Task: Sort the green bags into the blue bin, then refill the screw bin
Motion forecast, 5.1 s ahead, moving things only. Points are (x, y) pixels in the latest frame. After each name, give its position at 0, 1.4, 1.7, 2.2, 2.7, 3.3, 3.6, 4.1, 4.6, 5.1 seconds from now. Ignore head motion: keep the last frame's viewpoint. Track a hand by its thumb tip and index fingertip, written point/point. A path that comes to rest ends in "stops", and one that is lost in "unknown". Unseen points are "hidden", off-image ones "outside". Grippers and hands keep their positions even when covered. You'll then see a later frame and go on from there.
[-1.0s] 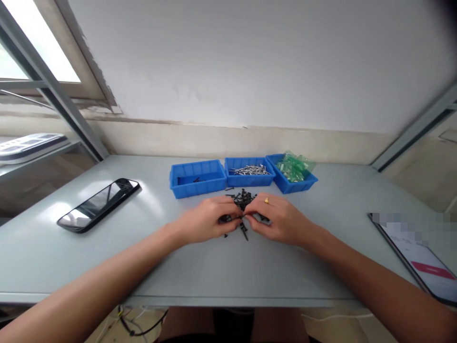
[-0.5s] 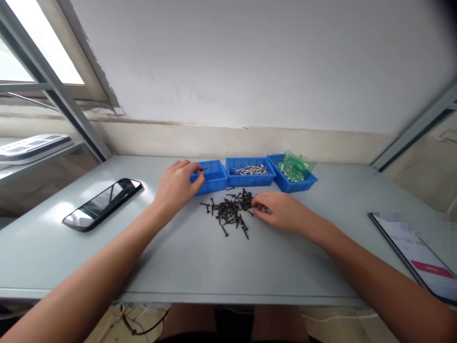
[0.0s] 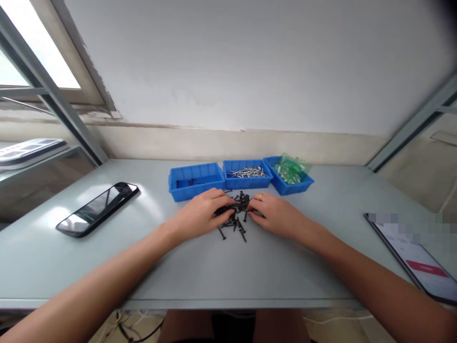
left hand: (231, 211)/(236, 205) (236, 217)/(237, 219) (235, 219)/(236, 222) (236, 216)/(238, 218) (234, 216)/(235, 219) (219, 193)/(223, 187) (235, 218)/(237, 213) (235, 216)/(235, 219) (235, 214)/(235, 215) (236, 217)/(238, 218)
right hand: (250, 213)/(251, 217) (242, 219)/(244, 222) (244, 219)/(242, 218) (242, 220)/(244, 223) (245, 216)/(239, 210) (250, 216)/(250, 220) (245, 215)/(244, 215) stops

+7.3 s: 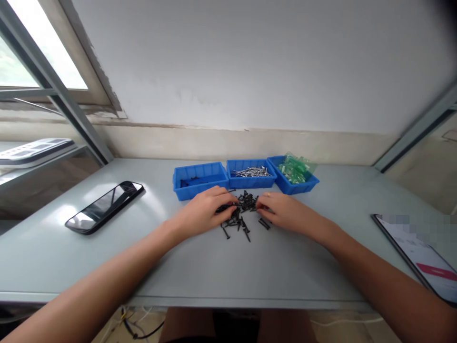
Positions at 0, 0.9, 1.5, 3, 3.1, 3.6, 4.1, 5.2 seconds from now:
left hand: (234, 208)/(238, 205) (240, 212)/(242, 211) (240, 216)/(241, 218) (240, 213)/(242, 209) (245, 216)/(243, 215) (245, 216)/(241, 222) (240, 214)/(244, 212) (205, 176)/(204, 174)
right hand: (261, 210)/(260, 215) (250, 213)/(245, 212) (250, 215)/(245, 215) (256, 203)/(253, 207) (254, 201)/(251, 205) (252, 207)/(247, 208) (254, 214)/(251, 215) (262, 205)/(266, 210)

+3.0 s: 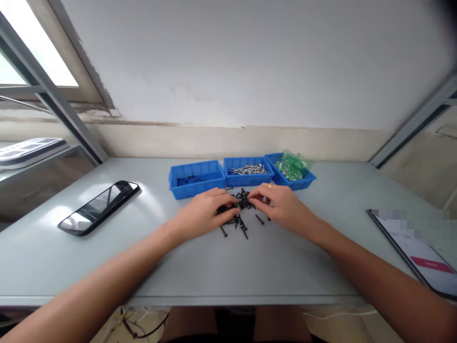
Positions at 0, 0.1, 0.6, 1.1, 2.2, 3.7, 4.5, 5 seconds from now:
left hand: (237, 211)/(239, 208) (242, 215)/(241, 213) (242, 215)/(239, 221) (237, 213)/(242, 210) (202, 175)/(201, 173) (241, 215)/(245, 213) (242, 217)/(243, 198) (236, 206)/(239, 207)
right hand: (254, 201)/(250, 206) (251, 200)/(248, 204) (249, 205)/(244, 207) (251, 212)/(248, 213) (259, 203)/(263, 208) (251, 222)/(248, 226) (246, 219)/(242, 217) (249, 214)/(242, 202)

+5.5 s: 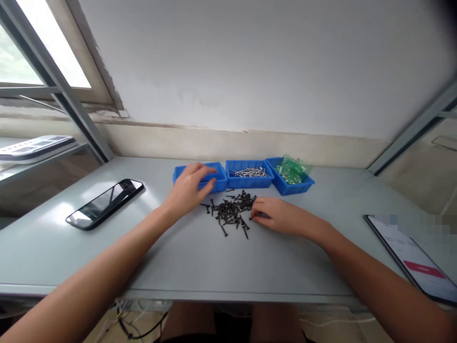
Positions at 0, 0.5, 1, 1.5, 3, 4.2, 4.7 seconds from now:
left hand: (215, 181)/(216, 173) (240, 209)/(241, 210) (241, 212)/(241, 212) (241, 215)/(240, 219) (214, 181)/(214, 180) (240, 217)/(240, 222) (241, 212)/(243, 215)
right hand: (255, 217)/(253, 222) (245, 211)/(243, 211) (245, 212)/(242, 216) (248, 214)/(244, 214) (249, 216)/(246, 215) (246, 222)/(242, 216) (249, 213)/(244, 208)

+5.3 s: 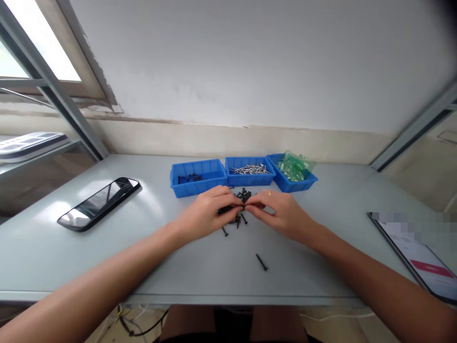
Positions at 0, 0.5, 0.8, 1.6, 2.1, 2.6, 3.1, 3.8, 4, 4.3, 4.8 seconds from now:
black screw: (244, 206) (244, 213) (245, 206) (207, 172) hidden hidden hidden hidden hidden hidden hidden
left hand: (239, 210)/(243, 210) (241, 214)/(243, 218) (240, 210)/(244, 210) (206, 177)/(207, 176) (237, 213)/(242, 207) (240, 216)/(241, 221) (242, 214)/(241, 214) (240, 214)/(240, 221) (238, 209)/(240, 213) (239, 215)/(241, 218) (240, 219)/(240, 222)
right hand: (249, 211)/(246, 211) (250, 215)/(244, 214) (250, 210)/(249, 209) (248, 218)/(244, 215) (250, 213)/(244, 214) (245, 217)/(241, 211) (247, 214)/(245, 212) (246, 221)/(241, 218) (249, 213)/(247, 211) (245, 219)/(248, 224) (248, 219)/(243, 218)

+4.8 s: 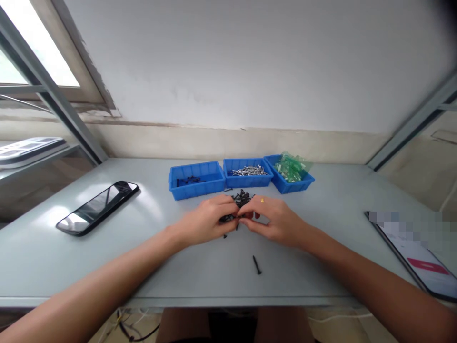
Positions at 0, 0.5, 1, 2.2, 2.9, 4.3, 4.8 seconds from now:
long black screw: (257, 265) (257, 265) (257, 265) (261, 243) (246, 210) (243, 214) (243, 220)
left hand: (238, 220)/(238, 223) (234, 214)/(238, 215) (234, 211)/(237, 212) (228, 207)/(234, 204) (242, 215)/(243, 222) (245, 223)/(241, 225) (241, 220)/(245, 223)
right hand: (246, 220)/(241, 219) (247, 217)/(247, 216) (248, 216)/(247, 216) (266, 252)/(268, 250) (252, 211)/(248, 213) (247, 219)/(245, 217) (248, 225)/(243, 222)

